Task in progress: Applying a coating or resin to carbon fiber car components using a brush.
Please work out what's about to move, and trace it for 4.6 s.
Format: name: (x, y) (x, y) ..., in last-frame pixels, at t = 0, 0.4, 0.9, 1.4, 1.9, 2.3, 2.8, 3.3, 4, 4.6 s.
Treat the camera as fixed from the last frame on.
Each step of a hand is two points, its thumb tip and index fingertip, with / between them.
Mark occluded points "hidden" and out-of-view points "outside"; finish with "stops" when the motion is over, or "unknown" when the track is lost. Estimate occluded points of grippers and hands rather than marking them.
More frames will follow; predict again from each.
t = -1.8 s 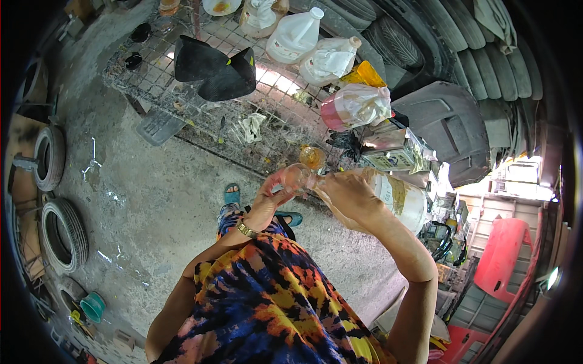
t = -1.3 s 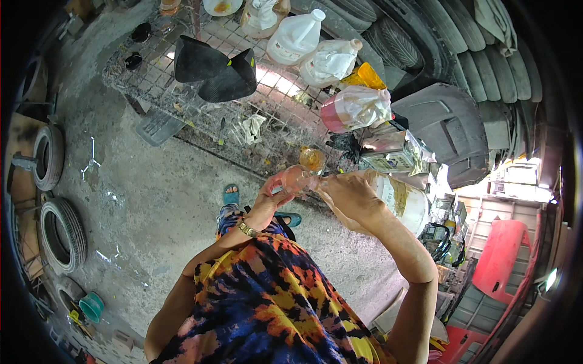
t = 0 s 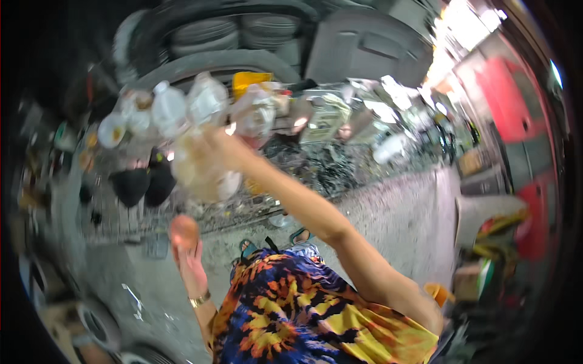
clear plastic cup of amber resin: (185, 233) (219, 237) (251, 207) (332, 185) (358, 176) (360, 181) (364, 186) (367, 187) (374, 167) (350, 194)
white plastic bottle with yellow label: (392, 147) (392, 147) (392, 147) (389, 151) (403, 174) (404, 183) (413, 174) (416, 171) (402, 167) (388, 152)
left hand: (182, 241)/(181, 230) (213, 247)/(213, 238) (244, 218)/(240, 207) (330, 196)/(324, 189) (358, 182)/(348, 178) (361, 188)/(347, 185) (365, 191)/(351, 190) (370, 190)/(356, 189) (373, 171)/(360, 171) (350, 201)/(339, 199)
right hand: (206, 144)/(209, 135) (201, 154)/(202, 149) (390, 163)/(391, 161) (397, 146)/(396, 149) (391, 164)/(389, 160) (381, 180)/(378, 177) (386, 179)/(384, 177) (389, 177)/(386, 174) (406, 154)/(407, 156) (399, 145)/(399, 148)

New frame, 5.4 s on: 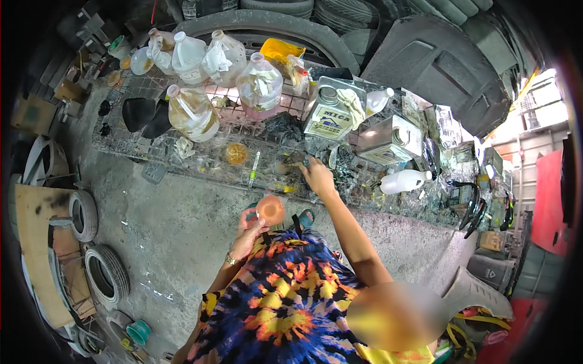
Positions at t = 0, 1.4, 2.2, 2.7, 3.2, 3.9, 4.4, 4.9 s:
clear plastic cup of amber resin: (270, 210) (296, 214) (408, 286) (437, 286) (466, 277) (487, 264) (492, 252) (497, 237)
small orange-bristled paintbrush: (294, 165) (363, 233) (426, 305) (454, 298) (481, 285) (501, 271) (505, 256) (509, 240)
left hand: (262, 219)/(257, 210) (286, 217)/(285, 204) (405, 288)/(403, 277) (436, 286)/(434, 279) (466, 276)/(464, 271) (488, 265)/(484, 260) (492, 253)/(489, 248) (497, 239)/(494, 235)
right hand: (303, 166)/(309, 163) (361, 236)/(358, 236) (419, 304)/(421, 301) (445, 299)/(447, 297) (476, 284)/(475, 283) (496, 270)/(496, 269) (500, 256)/(500, 255) (505, 242)/(504, 240)

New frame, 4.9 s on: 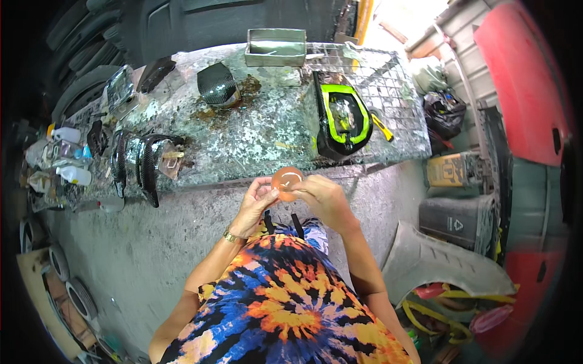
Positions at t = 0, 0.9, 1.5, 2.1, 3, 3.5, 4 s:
clear plastic cup of amber resin: (288, 183) (302, 159) (286, 152) (277, 151) (274, 147) (280, 140) (280, 139)
small orange-bristled paintbrush: (292, 187) (317, 156) (298, 142) (290, 126) (292, 141) (294, 139) (293, 134)
left hand: (276, 191)/(274, 180) (298, 172)/(290, 167) (279, 165)/(273, 160) (271, 162)/(266, 157) (265, 157)/(261, 153) (270, 151)/(265, 147) (273, 151)/(271, 146)
right hand: (301, 192)/(299, 188) (324, 151)/(320, 148) (305, 139)/(301, 135) (310, 122)/(305, 117) (299, 141)/(296, 137) (304, 143)/(300, 138) (302, 137)/(298, 131)

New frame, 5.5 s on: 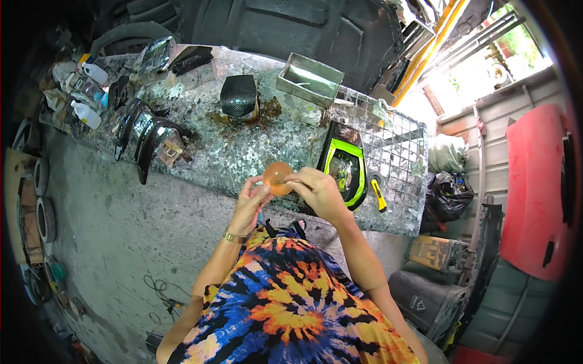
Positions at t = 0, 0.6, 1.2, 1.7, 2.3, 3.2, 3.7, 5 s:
clear plastic cup of amber resin: (278, 178) (282, 173) (285, 163) (273, 175) (275, 169) (271, 166) (267, 169) (272, 162)
small orange-bristled paintbrush: (284, 183) (301, 158) (331, 136) (329, 135) (324, 159) (332, 144) (342, 109) (340, 116)
left hand: (267, 186)/(265, 178) (270, 180)/(269, 171) (273, 173)/(271, 165) (263, 184)/(260, 178) (262, 175)/(261, 171) (261, 173)/(258, 168) (258, 175)/(255, 172) (263, 168)/(259, 162)
right hand: (293, 184)/(292, 179) (323, 152)/(318, 149) (347, 116)/(343, 125) (331, 112)/(334, 122) (331, 159)/(332, 153) (342, 141)/(344, 140) (345, 99)/(347, 104) (350, 101)/(350, 107)

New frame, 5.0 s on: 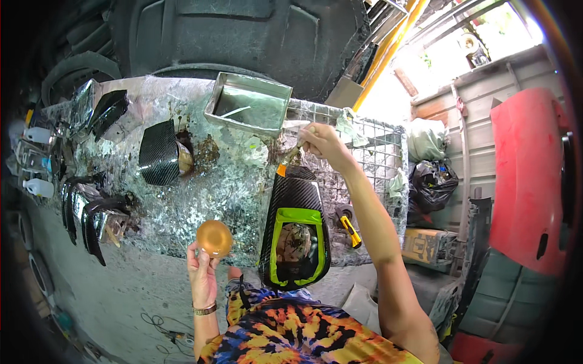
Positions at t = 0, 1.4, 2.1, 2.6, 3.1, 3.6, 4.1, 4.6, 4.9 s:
clear plastic cup of amber resin: (214, 239) (237, 193) (274, 177) (239, 192) (224, 209) (218, 212) (210, 214) (204, 218) (204, 224)
small orange-bristled paintbrush: (291, 157) (335, 152) (319, 171) (314, 191) (302, 194) (329, 202) (321, 178) (332, 209) (312, 159)
left hand: (204, 253)/(200, 242) (223, 207)/(219, 196) (259, 189)/(255, 180) (225, 206)/(222, 197) (213, 225)/(210, 215) (206, 229)/(204, 214) (200, 233)/(197, 218) (193, 237)/(190, 219) (194, 244)/(190, 226)
right hand: (302, 133)/(303, 141) (355, 143)/(351, 145) (349, 156)/(341, 161) (332, 187)/(329, 186) (318, 190)/(316, 189) (344, 199)/(342, 199) (334, 163)/(332, 168) (341, 204)/(341, 202) (323, 145)/(321, 149)

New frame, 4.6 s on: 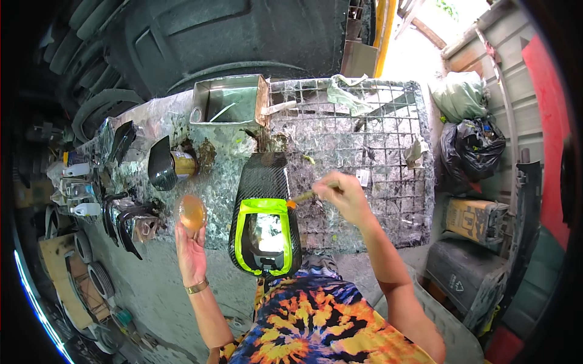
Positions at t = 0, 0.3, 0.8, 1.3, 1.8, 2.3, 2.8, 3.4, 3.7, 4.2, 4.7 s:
clear plastic cup of amber resin: (191, 213) (192, 218) (189, 221) (192, 233) (192, 234) (193, 235) (192, 236) (193, 231) (195, 233) (210, 201) (215, 198)
small orange-bristled paintbrush: (304, 197) (297, 141) (294, 158) (288, 170) (287, 143) (285, 176) (286, 140) (268, 184) (282, 141) (213, 191) (263, 160)
left hand: (179, 229)/(183, 215) (179, 235)/(183, 220) (178, 239)/(181, 224) (184, 250)/(185, 237) unknown
right hand: (315, 190)/(317, 188) (307, 124)/(307, 129) (302, 138)/(305, 144) (294, 173)/(295, 169) (288, 122)/(296, 128) (292, 180)/(293, 176) (289, 123)/(293, 128) (271, 170)/(277, 170) (283, 120)/(289, 124) (227, 186)/(222, 181) (269, 134)/(271, 139)

